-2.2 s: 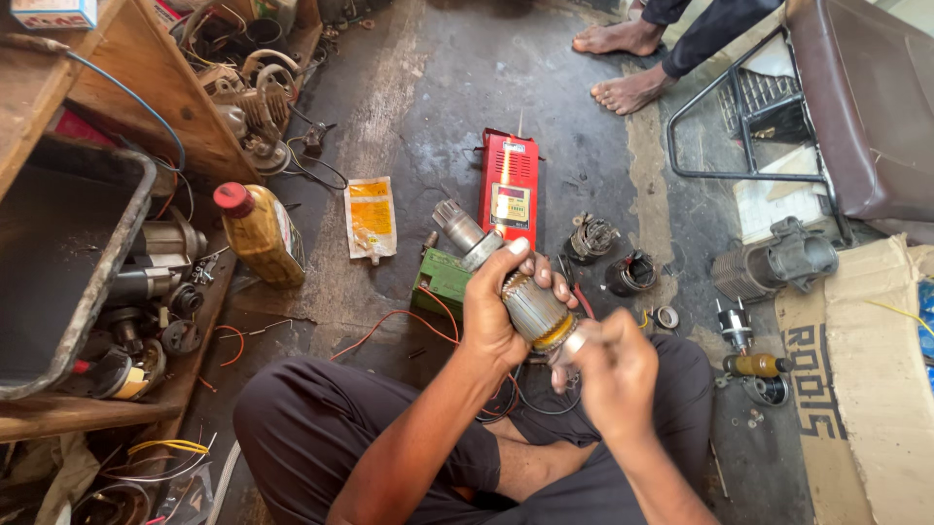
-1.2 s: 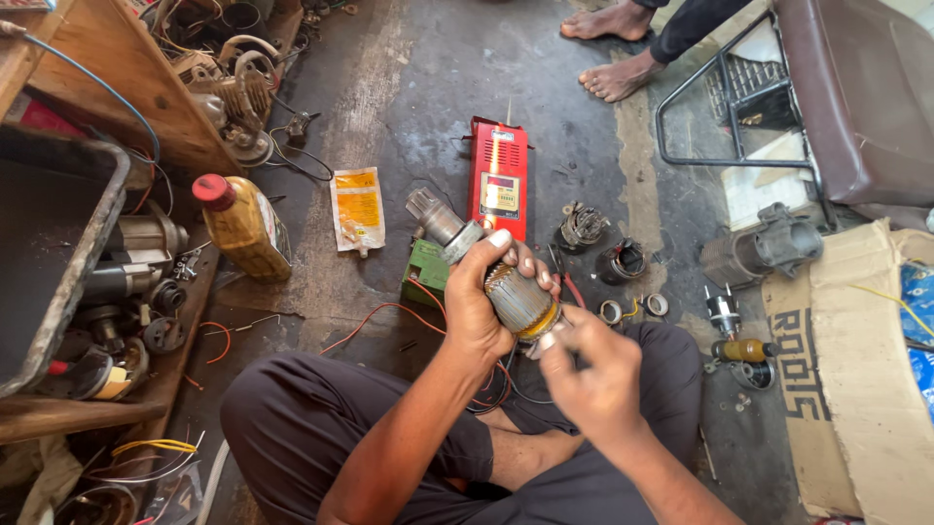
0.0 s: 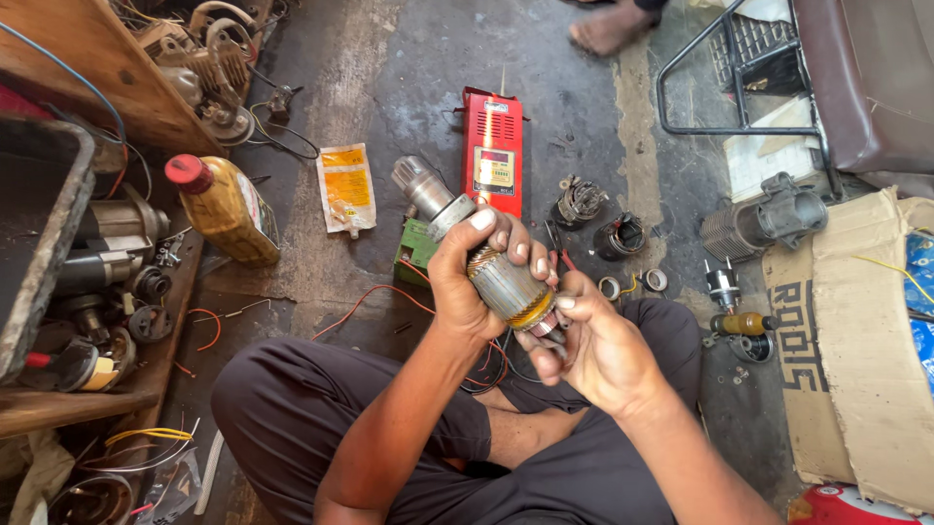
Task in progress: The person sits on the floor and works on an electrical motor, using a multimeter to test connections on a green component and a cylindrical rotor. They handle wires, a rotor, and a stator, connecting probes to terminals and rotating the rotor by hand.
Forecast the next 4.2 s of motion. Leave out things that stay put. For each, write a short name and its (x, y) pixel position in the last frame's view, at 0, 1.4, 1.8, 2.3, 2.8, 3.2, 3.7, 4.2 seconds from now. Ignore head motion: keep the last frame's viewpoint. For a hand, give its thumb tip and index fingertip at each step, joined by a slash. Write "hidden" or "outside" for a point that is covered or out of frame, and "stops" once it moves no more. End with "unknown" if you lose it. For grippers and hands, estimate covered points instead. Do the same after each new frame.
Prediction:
metal motor rotor with pinion gear: (487, 264) (509, 295) (505, 297) (500, 286) (492, 279) (496, 281) stops
small piece of brown sandpaper: (546, 338) (583, 365) (575, 358) (563, 354) stops
left hand: (481, 217)/(494, 244) (512, 272)/(522, 289) (508, 271)/(517, 290) (505, 257)/(515, 278) (490, 243)/(504, 270) (495, 244)/(509, 272) (489, 240)/(507, 266) (493, 243)/(514, 271)
right hand: (567, 298)/(561, 298) (589, 368)/(586, 349) (566, 365)/(588, 347) (561, 354)/(580, 343) (574, 337)/(569, 325) (580, 327)/(581, 328) (567, 327)/(570, 319) (564, 345)/(581, 343)

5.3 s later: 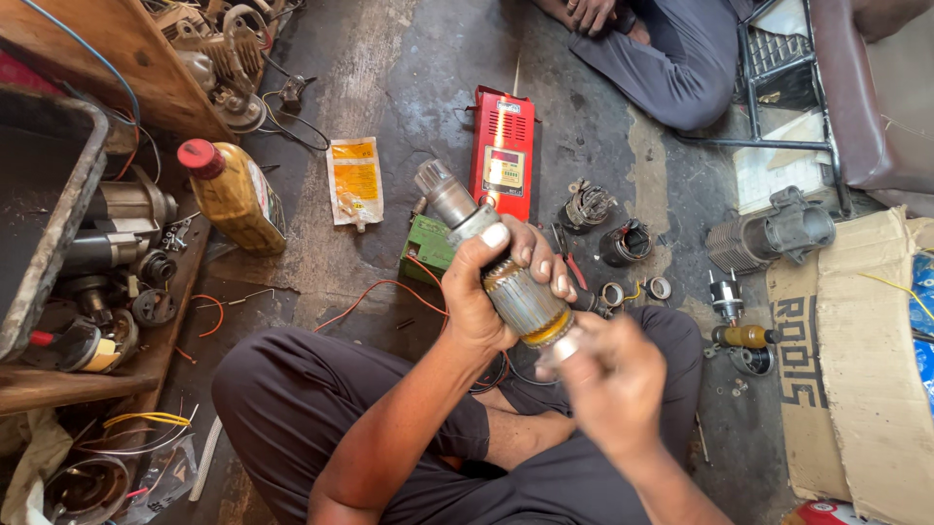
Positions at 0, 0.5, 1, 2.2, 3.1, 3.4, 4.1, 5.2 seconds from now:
metal motor rotor with pinion gear: (504, 276) (504, 266) (503, 273) (499, 273) (509, 270) (525, 264) (511, 270) (507, 265)
small piece of brown sandpaper: (560, 351) (561, 342) (559, 352) (560, 356) (570, 337) (586, 332) (569, 345) (556, 340)
left hand: (495, 233)/(517, 260) (506, 232)/(523, 256) (499, 231)/(520, 256) (493, 233)/(517, 258) (495, 224)/(519, 248) (527, 239)/(541, 222) (529, 242)/(520, 241) (521, 235)/(510, 234)
right hand: (569, 341)/(579, 342) (573, 326)/(584, 327) (569, 334)/(582, 332) (571, 332)/(580, 331) (565, 349)/(579, 339) (583, 336)/(598, 329) (561, 353)/(577, 347) (554, 352)/(565, 351)

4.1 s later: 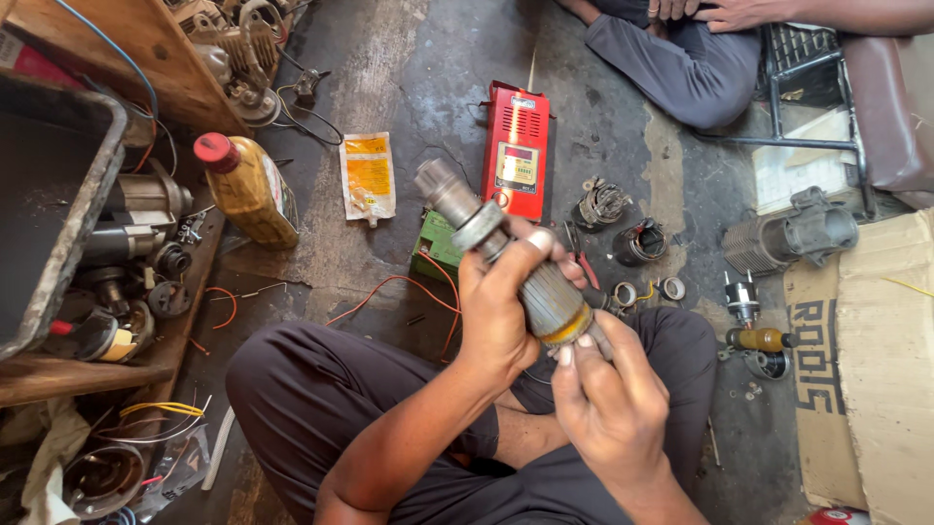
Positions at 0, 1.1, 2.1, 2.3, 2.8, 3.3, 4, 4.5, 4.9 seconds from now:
small piece of brown sandpaper: (578, 344) (565, 339) (565, 341) (566, 335) (559, 329) (556, 334) (564, 348) (561, 352) (565, 335)
left hand: (540, 241)/(530, 239) (531, 234)/(519, 232) (531, 234)/(521, 233) (531, 232)/(524, 232) (524, 232)/(515, 227) (523, 228)/(516, 226) (530, 239)/(521, 237) (522, 238)/(510, 234) (523, 234)/(512, 230)
right hand: (569, 353)/(586, 347) (562, 352)/(574, 351) (568, 336)/(580, 340) (573, 324)/(584, 321) (565, 319)/(575, 315) (560, 327)/(577, 331) (588, 315)/(587, 321) (581, 336)/(580, 318) (560, 337)/(579, 335)

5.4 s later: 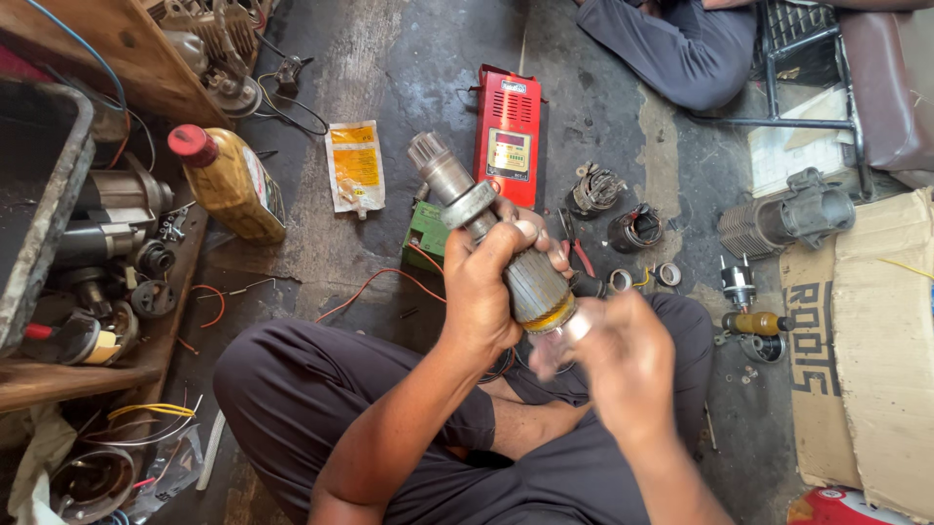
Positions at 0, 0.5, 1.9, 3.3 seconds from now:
metal motor rotor with pinion gear: (505, 251) (511, 256) (511, 256) (525, 263)
small piece of brown sandpaper: (555, 346) (564, 345) (598, 340) (571, 354)
left hand: (525, 227)/(512, 221) (532, 233)/(522, 225) (486, 207)/(511, 215) (550, 242)/(540, 240)
right hand: (582, 314)/(585, 317) (589, 315)/(588, 317) (640, 331)/(633, 316) (592, 324)/(602, 326)

